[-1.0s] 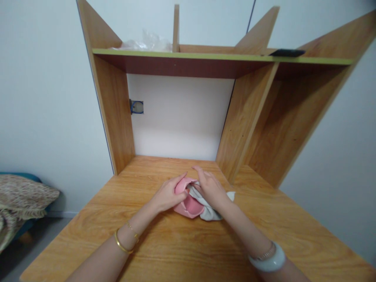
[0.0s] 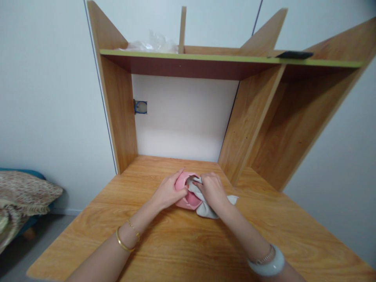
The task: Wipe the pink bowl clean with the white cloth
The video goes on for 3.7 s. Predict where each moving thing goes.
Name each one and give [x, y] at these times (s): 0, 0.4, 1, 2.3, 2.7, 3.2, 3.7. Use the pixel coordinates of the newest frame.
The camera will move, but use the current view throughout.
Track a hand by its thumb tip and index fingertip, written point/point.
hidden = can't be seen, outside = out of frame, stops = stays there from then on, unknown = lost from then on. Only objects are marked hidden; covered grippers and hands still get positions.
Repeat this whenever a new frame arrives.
pink faceted bowl: [188, 191] [189, 193] [194, 179] [194, 188] [193, 186] [193, 176] [193, 184]
left hand: [184, 189]/[185, 169] [189, 191]/[188, 169] [202, 198]/[183, 168] [194, 203]/[190, 171] [197, 197]/[185, 166] [195, 193]/[183, 167] [192, 198]/[187, 171]
right hand: [196, 181]/[199, 185] [197, 181]/[200, 184] [200, 178]/[202, 187] [203, 180]/[210, 184] [205, 181]/[206, 187] [198, 181]/[202, 191] [199, 181]/[207, 191]

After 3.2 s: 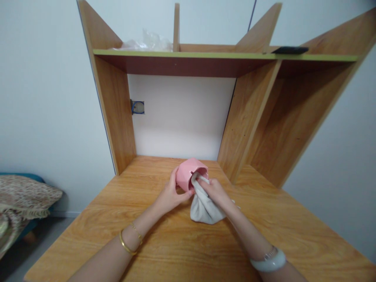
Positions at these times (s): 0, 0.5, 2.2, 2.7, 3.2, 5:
pink faceted bowl: [192, 175] [192, 183] [247, 191] [249, 192] hidden hidden
left hand: [194, 192]/[181, 166] [191, 198]/[185, 170] [177, 168]/[183, 178] [177, 170]/[184, 182] [184, 180]/[188, 189] [185, 186]/[188, 182]
right hand: [197, 180]/[201, 190] [198, 180]/[206, 190] [260, 193]/[260, 194] [259, 193]/[259, 194] unknown

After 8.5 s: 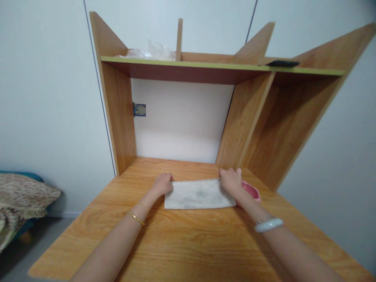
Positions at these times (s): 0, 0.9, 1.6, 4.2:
white cloth: [200, 194] [199, 195] [188, 193] [268, 239]
right hand: [224, 175]/[222, 178] [232, 196]/[239, 207] [209, 178]/[211, 181] unknown

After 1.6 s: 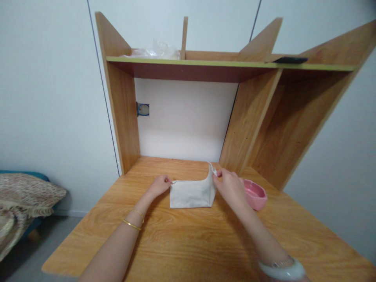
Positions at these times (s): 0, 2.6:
white cloth: [194, 192] [275, 237]

